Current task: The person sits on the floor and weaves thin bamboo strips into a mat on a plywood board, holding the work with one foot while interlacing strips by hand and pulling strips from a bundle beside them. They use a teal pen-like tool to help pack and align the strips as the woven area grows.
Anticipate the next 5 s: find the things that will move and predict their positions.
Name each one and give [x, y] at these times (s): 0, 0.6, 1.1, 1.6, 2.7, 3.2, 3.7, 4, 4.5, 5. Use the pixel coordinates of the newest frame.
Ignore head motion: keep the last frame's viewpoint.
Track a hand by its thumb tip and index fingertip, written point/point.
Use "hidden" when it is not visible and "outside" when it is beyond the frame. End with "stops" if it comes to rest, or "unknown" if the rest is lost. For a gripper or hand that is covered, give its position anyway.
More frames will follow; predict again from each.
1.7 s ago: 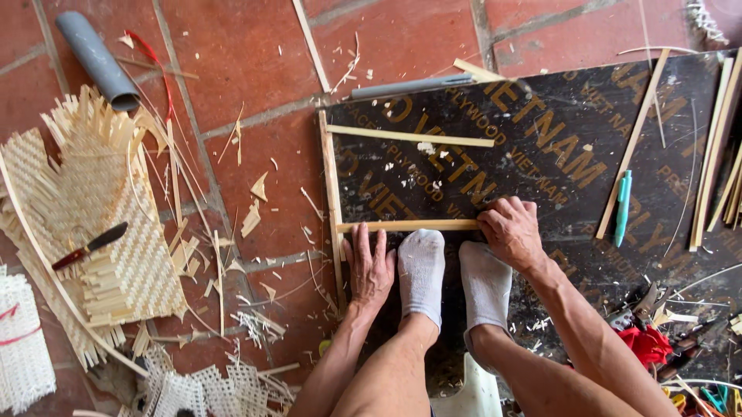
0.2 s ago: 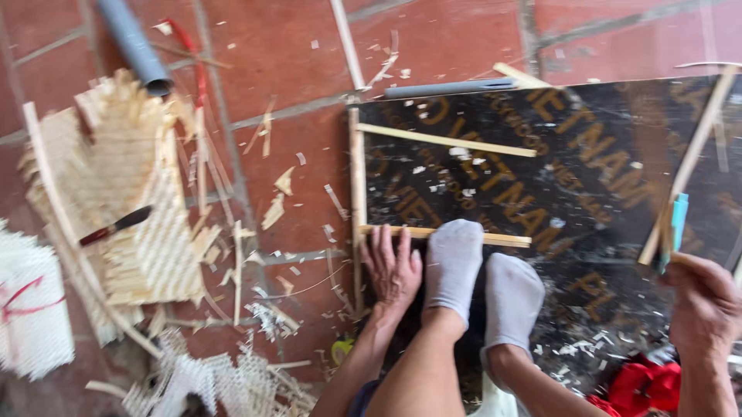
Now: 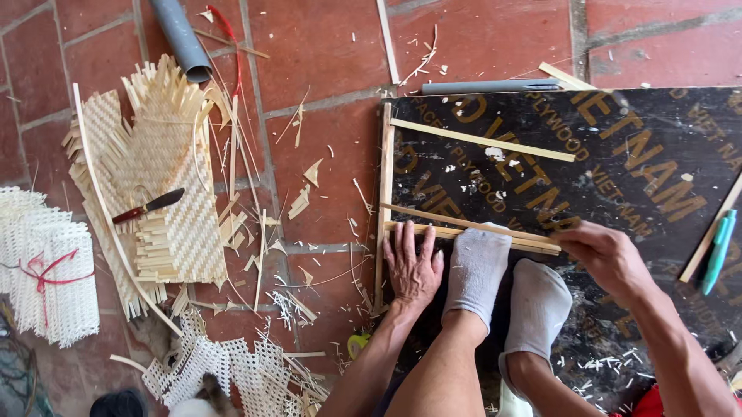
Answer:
flat bamboo strip: [470, 224] [468, 223] [455, 235] [451, 240] hidden hidden hidden hidden hidden hidden
flat bamboo strip: hidden hidden outside outside [474, 219] [460, 231] [459, 234] hidden hidden hidden
flat bamboo strip: hidden hidden hidden hidden hidden hidden outside [707, 169] [467, 213] [462, 218]
right hand: [565, 246]/[555, 236] [555, 231]/[549, 223] [547, 252]/[546, 246] outside [555, 229]/[546, 220] [547, 245]/[544, 238] outside [707, 247]/[701, 239] [544, 223]/[535, 217] [547, 226]/[540, 221]

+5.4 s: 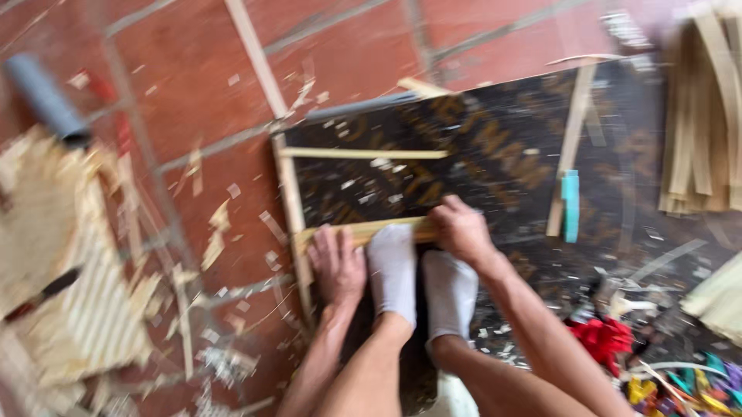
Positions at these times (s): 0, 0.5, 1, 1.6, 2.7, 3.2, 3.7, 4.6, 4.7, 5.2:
flat bamboo strip: hidden [678, 103] [666, 107] [378, 204] [370, 230] hidden hidden hidden hidden hidden
flat bamboo strip: hidden hidden hidden hidden hidden [636, 121] [386, 198] [374, 216] [373, 217] [369, 222]
left hand: [359, 249]/[344, 228] [353, 263]/[337, 239] [359, 252]/[340, 236] [363, 239]/[342, 222] [363, 253]/[335, 232] [364, 246]/[332, 227] [370, 237]/[333, 221] [370, 242]/[333, 221] [369, 243]/[333, 221] [363, 250]/[328, 226]
right hand: [439, 223]/[434, 217] [676, 173]/[681, 175] [651, 185]/[651, 187] [442, 189]/[436, 189] [611, 177]/[611, 176] [650, 186]/[651, 187] [454, 193]/[450, 186] [445, 208]/[444, 204] [444, 208]/[444, 204] [541, 179]/[537, 175]

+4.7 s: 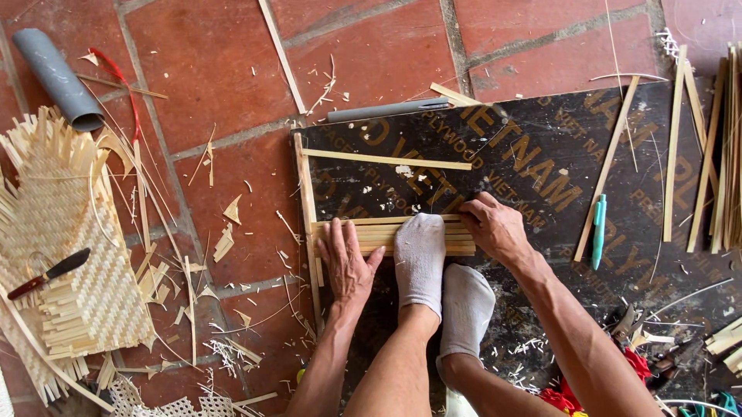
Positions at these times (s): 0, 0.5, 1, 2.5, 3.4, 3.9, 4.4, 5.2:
flat bamboo strip: [674, 144] [674, 144] [677, 123] [390, 212] [380, 218] hidden hidden hidden
flat bamboo strip: hidden hidden hidden hidden [706, 154] [529, 142] [386, 191] [389, 210]
left hand: [382, 247]/[348, 222] [375, 253]/[342, 226] [376, 250]/[343, 225] [378, 236]/[353, 211] [367, 239]/[334, 217] [386, 225]/[345, 204] [388, 225]/[348, 205] [384, 230]/[340, 206]
right hand: [464, 218]/[464, 215] [572, 199]/[568, 196] [642, 211]/[650, 208] [457, 208]/[459, 205] [675, 211]/[685, 215] [558, 199]/[554, 193] [450, 176]/[446, 178] [491, 204]/[493, 198]

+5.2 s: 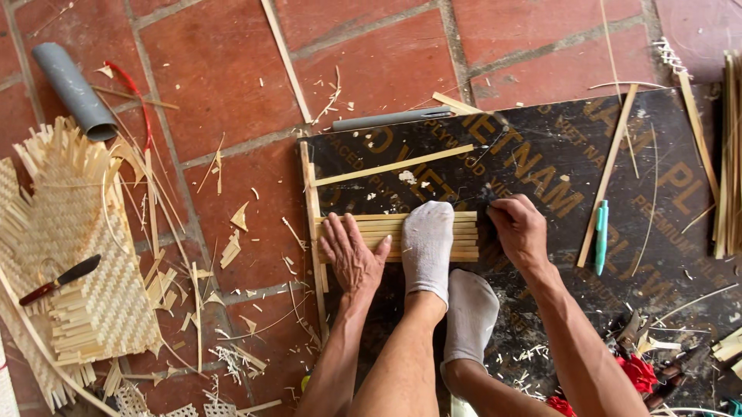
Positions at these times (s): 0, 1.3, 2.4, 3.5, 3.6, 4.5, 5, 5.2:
flat bamboo strip: hidden [716, 168] [392, 204] [398, 201] [403, 204] [379, 222] hidden hidden
flat bamboo strip: hidden hidden hidden hidden hidden [738, 151] [534, 143] [403, 191]
left hand: [388, 237]/[344, 213] [386, 246]/[373, 218] [386, 234]/[357, 213] [390, 236]/[348, 211] [390, 237]/[346, 211] [368, 246]/[348, 220] [380, 235]/[350, 214] [384, 230]/[351, 210]
right hand: [493, 210]/[495, 205] [711, 230]/[701, 235] [450, 197]/[443, 193] [455, 192]/[458, 184] [469, 194]/[472, 189] [732, 219]/[739, 225] [619, 201]/[615, 196] [488, 193]/[479, 188]

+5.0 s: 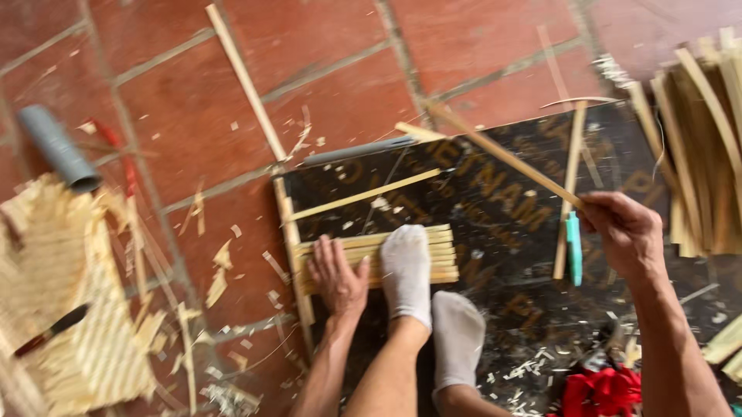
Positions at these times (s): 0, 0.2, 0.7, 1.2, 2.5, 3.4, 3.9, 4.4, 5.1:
pale bamboo strip: [365, 195] [365, 195] [365, 195] [365, 195] [365, 195] [366, 145] [364, 152] stops
flat bamboo strip: [504, 156] [384, 212] [380, 213] [379, 215] [367, 230] hidden hidden hidden hidden
flat bamboo strip: hidden hidden hidden hidden hidden hidden hidden [740, 146] [367, 221]
left hand: [366, 257]/[335, 239] [370, 252]/[335, 235] [373, 250]/[337, 233] [375, 248]/[338, 228] [364, 256]/[334, 231] [384, 183]/[360, 150] [367, 259]/[336, 237] [362, 263]/[331, 242] [368, 248]/[333, 229]
right hand: [591, 206]/[587, 201] [465, 208]/[456, 204] [441, 199]/[433, 199] [433, 203]/[430, 199] [696, 209]/[706, 222] unknown

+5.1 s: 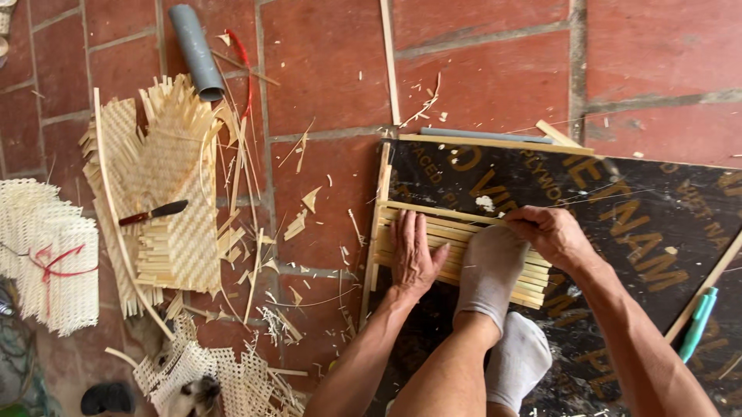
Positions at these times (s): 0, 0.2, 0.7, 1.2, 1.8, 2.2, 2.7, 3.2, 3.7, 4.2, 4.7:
flat bamboo strip: [454, 214] [459, 215] [461, 215] [471, 221] [453, 230] hidden hidden hidden hidden hidden hidden
flat bamboo strip: hidden hidden hidden hidden hidden outside [459, 203] [457, 214] [463, 220] [454, 225] hidden
left hand: [448, 243]/[420, 213] [450, 245]/[422, 215] [450, 245]/[423, 210] [449, 247]/[416, 211] [433, 254]/[416, 221] [429, 245]/[406, 214] [440, 236]/[405, 209] [442, 238]/[410, 211] [440, 239]/[415, 207] [441, 232]/[404, 211] [457, 224]/[439, 213]
right hand: [512, 225]/[506, 218] [526, 225]/[520, 217] [522, 223]/[516, 216] [558, 234]/[559, 230] [642, 274]/[650, 267] outside [535, 230]/[521, 220] [533, 230]/[509, 219] [546, 239]/[549, 233] outside outside

